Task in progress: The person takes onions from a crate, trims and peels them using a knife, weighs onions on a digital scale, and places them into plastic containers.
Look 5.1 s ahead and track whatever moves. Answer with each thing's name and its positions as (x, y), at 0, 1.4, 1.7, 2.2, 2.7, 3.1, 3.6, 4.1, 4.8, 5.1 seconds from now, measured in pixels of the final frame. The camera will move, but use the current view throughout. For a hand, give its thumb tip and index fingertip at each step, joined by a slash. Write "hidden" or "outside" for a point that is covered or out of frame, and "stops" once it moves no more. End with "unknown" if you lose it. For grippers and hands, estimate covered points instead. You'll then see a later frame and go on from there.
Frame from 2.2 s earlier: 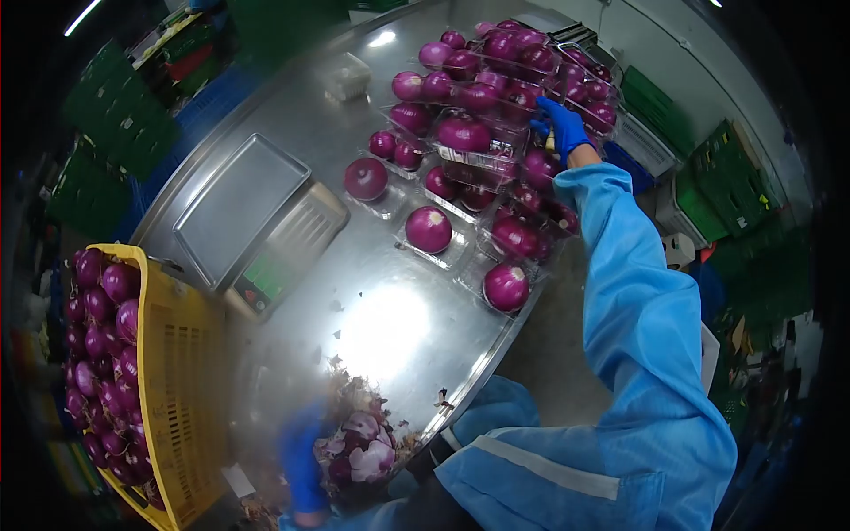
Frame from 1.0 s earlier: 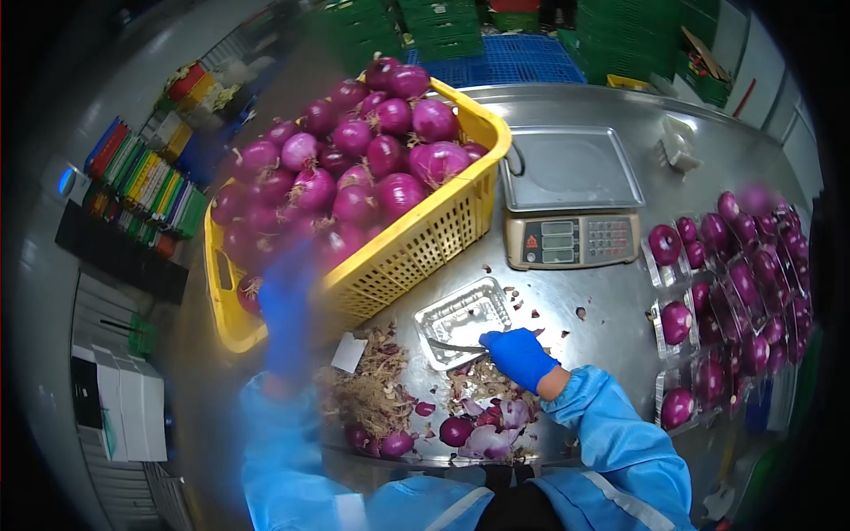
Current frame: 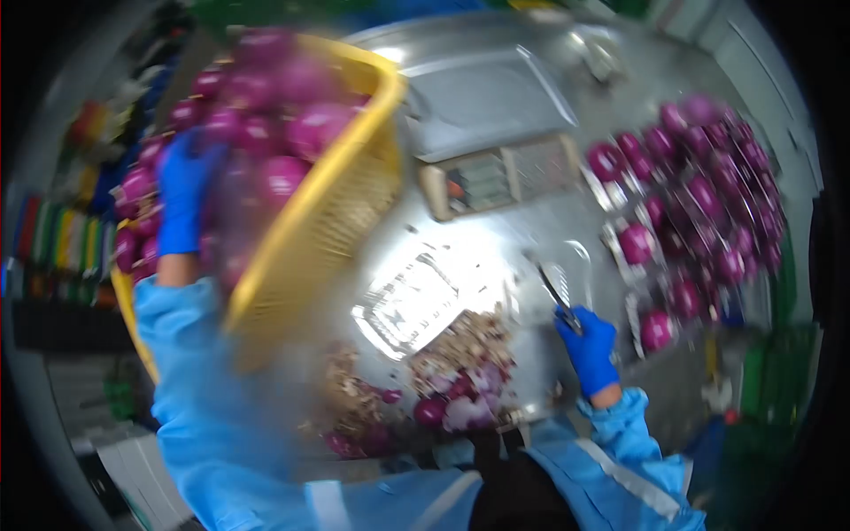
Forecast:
knife: (558, 299) (601, 347) (601, 354) (593, 346) (513, 371) (534, 349) (484, 430) (488, 400) (472, 409) (502, 372)
small red onion: hidden hidden hidden hidden (225, 125) (254, 260) (445, 445) (421, 427) (421, 418) (460, 369)
small clear plastic tray: (471, 263) (534, 288) (521, 250) (509, 252) stops
left hand: (220, 148)/(207, 125) (555, 341)/(536, 297) (523, 280)/(501, 257) (393, 272)/(366, 213) (235, 124)/(205, 117) (221, 281)/(233, 243) (443, 477)/(439, 412) (414, 449)/(417, 398) (400, 421)/(425, 403) (444, 390)/(446, 358)
right hand: (558, 323)/(562, 312) (585, 375)/(588, 367) (609, 375)/(621, 354) (589, 369)/(599, 343) (514, 389)/(512, 359) (533, 375)/(536, 351) (502, 442)/(511, 417) (509, 420)/(507, 411) (489, 431)/(486, 400) (472, 402)/(470, 325)

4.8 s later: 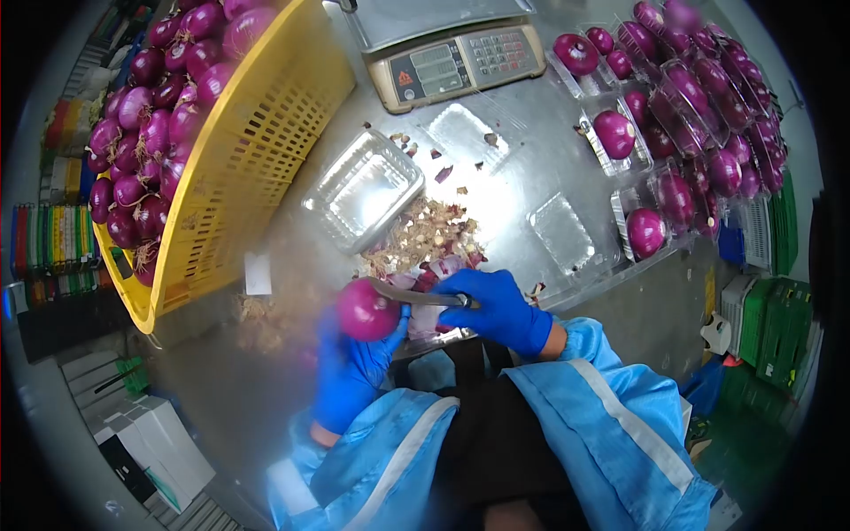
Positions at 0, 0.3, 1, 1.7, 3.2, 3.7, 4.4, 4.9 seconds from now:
knife: (422, 297) (437, 235) (457, 212) (473, 193) (448, 322) (399, 339) (487, 207) (568, 230)
small red onion: (368, 309) (397, 242) outside (479, 5) (479, 5) (479, 5) (479, 5) outside
pale purple onion: hidden hidden (129, 106) (129, 106) (361, 346) (365, 332) (350, 304) (429, 222)
left hand: (334, 307)/(367, 289) (369, 258)/(380, 229) (148, 160)/(143, 144) (119, 127)/(100, 124) (380, 381)/(354, 295) (321, 331)/(367, 305) (309, 290)/(360, 271) (440, 228)/(420, 180)
right hand: (445, 324)/(438, 286) (404, 274)/(396, 184) (476, 6)/outside (464, 214)/(456, 200) (470, 338)/(473, 317) (423, 353)/(432, 320) (456, 213)/(460, 192) (463, 6)/outside

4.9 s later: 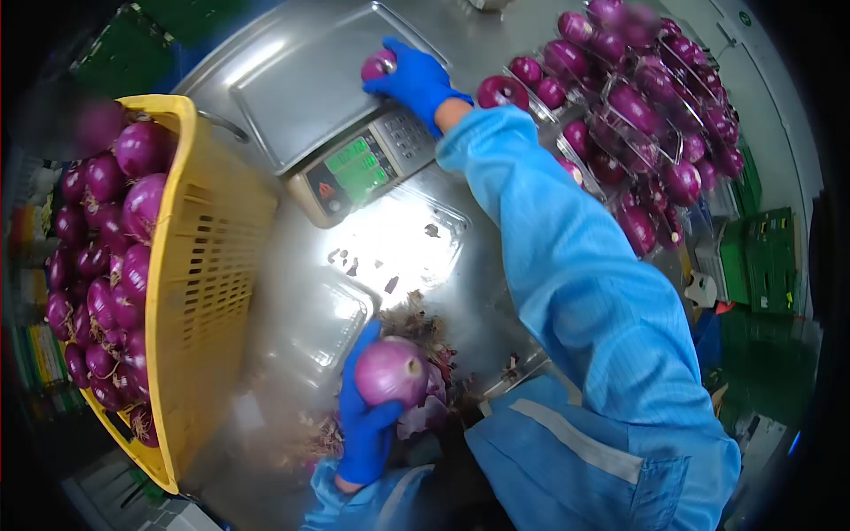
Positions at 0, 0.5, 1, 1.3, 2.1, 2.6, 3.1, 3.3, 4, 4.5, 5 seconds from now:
knife: (529, 331) (591, 316) (594, 324) (543, 325) (402, 421) (434, 415) (410, 466) (446, 429) (395, 459) (405, 438) (411, 458)
small red onion: (380, 68) (567, 309) (558, 323) stops
pale purple onion: (390, 373) (526, 313) stops
dark red onion: hidden hidden hidden hidden (125, 304) (215, 481) (399, 489) (377, 480) (380, 465) (363, 452) (385, 462)
small clear plastic tray: (428, 232) (428, 232) (405, 234) (469, 216) (477, 222) stops
left hand: (403, 403)/(370, 337) (528, 338)/(539, 283) (458, 277)/(443, 239) (486, 266)/(491, 234) (139, 319)/(108, 282) (226, 530)/(179, 423) (417, 522)/(377, 455) (392, 508)/(353, 446) (343, 479)/(372, 445) (326, 464)/(362, 434) (350, 459)/(392, 444)
right hand: (368, 88)/(392, 36) (561, 332)/(577, 276) (578, 331)/(582, 305) (522, 356)/(518, 330) (401, 429)/(387, 413) (434, 435)/(421, 412) (446, 462)/(443, 443) (466, 435)/(466, 421) (428, 460)/(430, 436) (435, 442)/(439, 427) (439, 455)/(438, 435)

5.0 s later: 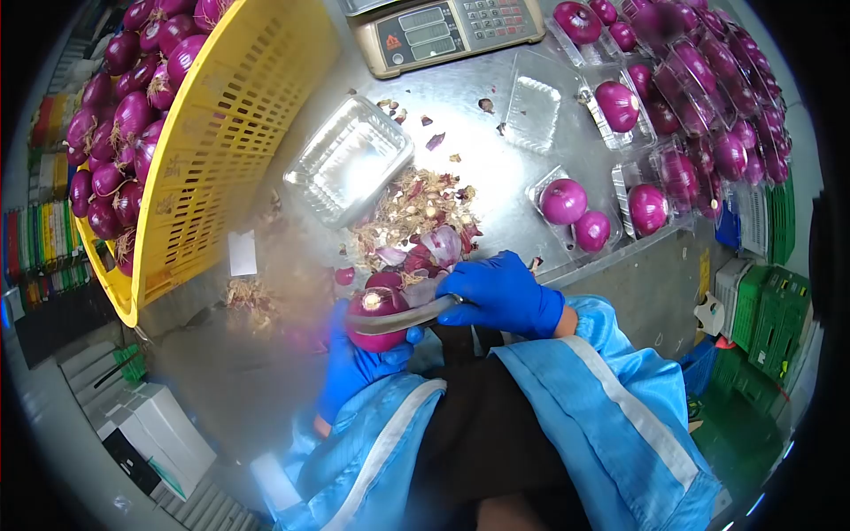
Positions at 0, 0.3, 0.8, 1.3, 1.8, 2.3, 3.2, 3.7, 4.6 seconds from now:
knife: (409, 316) (424, 299) (413, 266) outside outside (479, 72) (373, 297) (422, 305) (444, 258)
dark red onion: (377, 317) (382, 326) (384, 267) outside outside stops
large red onion: hidden hidden hidden hidden (93, 145) (97, 148) (325, 307) (353, 327) (345, 323)
left hand: (339, 301)/(393, 294) (343, 303)/(401, 298) (392, 279)/(376, 240) (162, 251)/(141, 221) (99, 152)/(83, 166) (110, 137)/(88, 156) (342, 362)/(322, 254) (367, 367)/(341, 279) (292, 319)/(354, 286)
right hand: (443, 318)/(447, 294) (447, 305)/(451, 284) (396, 308)/(362, 221) outside outside (474, 114)/(464, 80) (412, 306)/(405, 266) (450, 307)/(453, 294) (455, 290)/(458, 275)

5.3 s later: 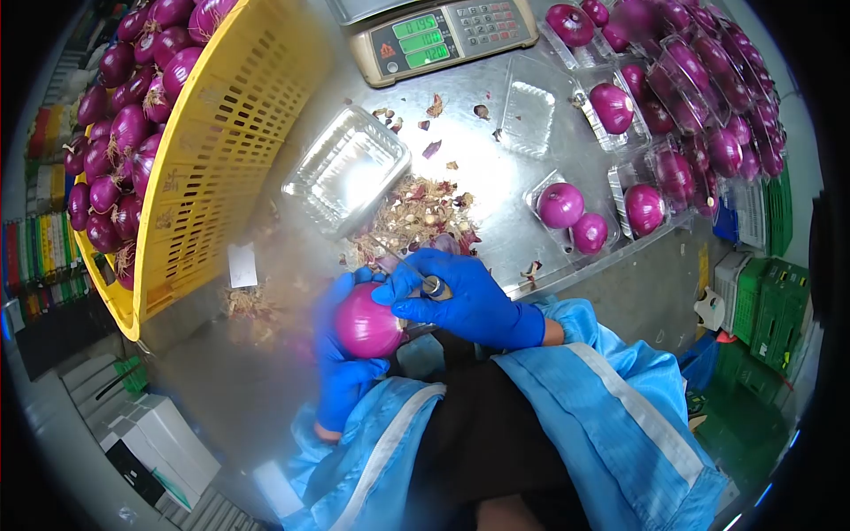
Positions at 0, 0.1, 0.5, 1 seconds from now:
knife: (414, 275) (411, 269) (442, 217) outside
large red onion: (368, 320) (355, 307) (363, 291) (409, 124)
left hand: (379, 359)/(342, 273) (367, 347)/(330, 271) (361, 328)/(335, 259) (444, 154)/(374, 92)
right hand: (401, 321)/(387, 288) (414, 326)/(399, 290) (419, 261)/(412, 215) outside

